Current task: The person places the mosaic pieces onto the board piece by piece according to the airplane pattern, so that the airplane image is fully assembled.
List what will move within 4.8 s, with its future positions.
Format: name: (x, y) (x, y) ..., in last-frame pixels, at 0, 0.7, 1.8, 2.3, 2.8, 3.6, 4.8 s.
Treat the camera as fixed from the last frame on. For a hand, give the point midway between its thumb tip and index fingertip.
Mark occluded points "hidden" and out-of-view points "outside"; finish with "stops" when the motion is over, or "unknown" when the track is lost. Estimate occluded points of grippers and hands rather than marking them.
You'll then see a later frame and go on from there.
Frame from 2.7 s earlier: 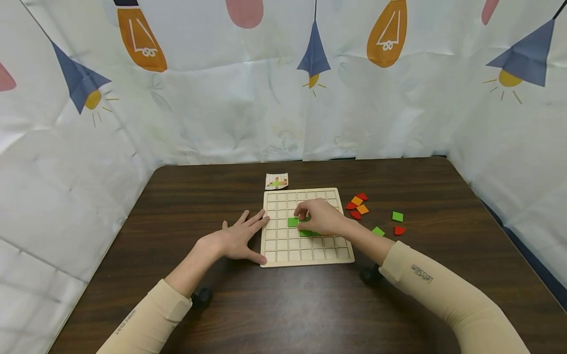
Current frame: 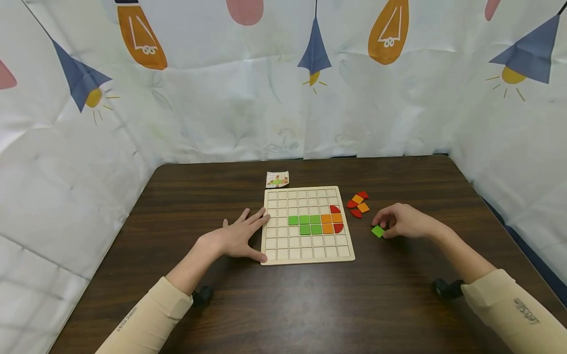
green square tile: (377, 231) (370, 227) (357, 222) (343, 219) (328, 219) (307, 225) (295, 229)
right hand: (372, 233) (366, 230) (355, 225) (339, 222) (324, 222) (303, 228) (288, 232)

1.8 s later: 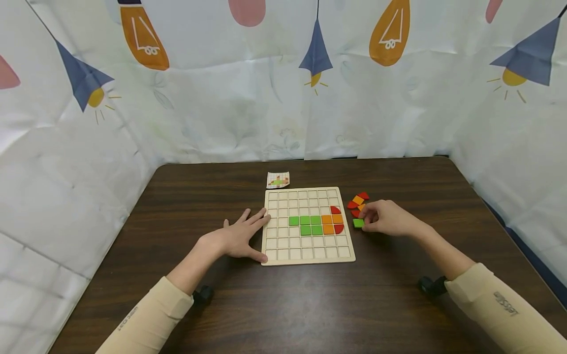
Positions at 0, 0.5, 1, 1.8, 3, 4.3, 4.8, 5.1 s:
green square tile: (358, 223) (344, 220) (329, 220) (308, 226) (295, 229) stops
right hand: (355, 226) (340, 223) (325, 222) (303, 229) (288, 232) (314, 228) (338, 222) (349, 220)

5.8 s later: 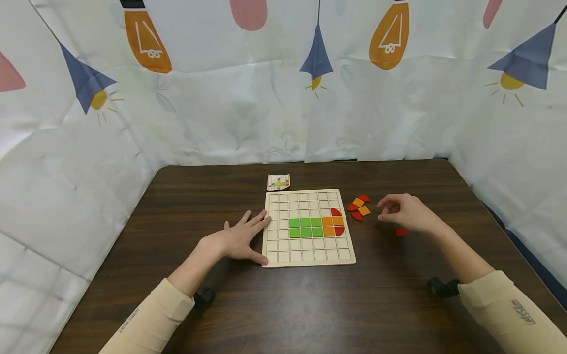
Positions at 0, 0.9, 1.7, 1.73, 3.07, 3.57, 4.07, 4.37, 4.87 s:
green square tile: (399, 217) (399, 217) (398, 218) (398, 218) (368, 213) (355, 215) (338, 218) (327, 220) (310, 222)
right hand: (372, 215) (394, 214) (394, 220) (394, 220) (365, 216) (351, 218) (334, 221) (323, 223) (305, 225)

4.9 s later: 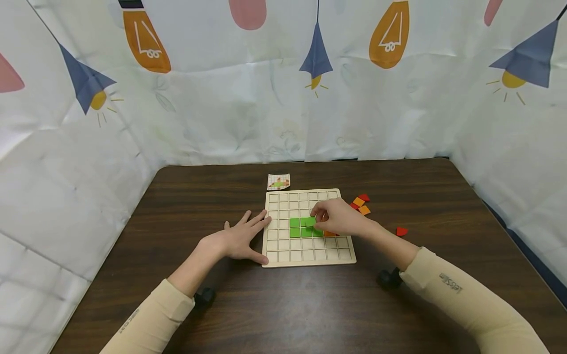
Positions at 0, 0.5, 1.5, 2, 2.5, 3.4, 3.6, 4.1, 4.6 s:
green square tile: (310, 222) (298, 227) (285, 232) stops
right hand: (305, 225) (292, 230) (277, 235) (276, 236) (289, 234) (329, 230) (337, 228) (355, 226) (376, 226)

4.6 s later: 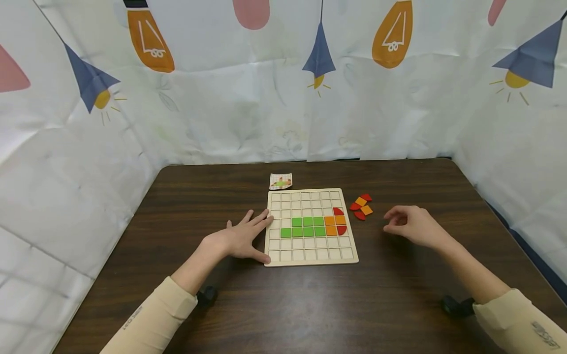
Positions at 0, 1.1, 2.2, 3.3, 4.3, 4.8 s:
red quarter-circle tile: hidden (400, 229) (385, 225) (379, 220) (350, 217) (334, 218)
right hand: (378, 226) (392, 232) (382, 226) (373, 223) (344, 220) (328, 221)

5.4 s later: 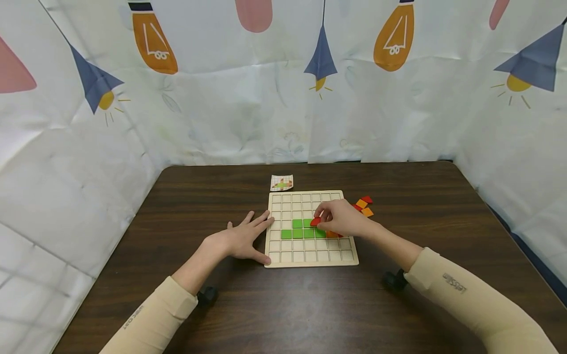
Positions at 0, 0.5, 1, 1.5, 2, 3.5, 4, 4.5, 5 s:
red quarter-circle tile: (315, 222) (301, 222) (290, 221) stops
right hand: (308, 225) (294, 226) (282, 225) (277, 224) (279, 227) (324, 211) (346, 201) (359, 200) (360, 200)

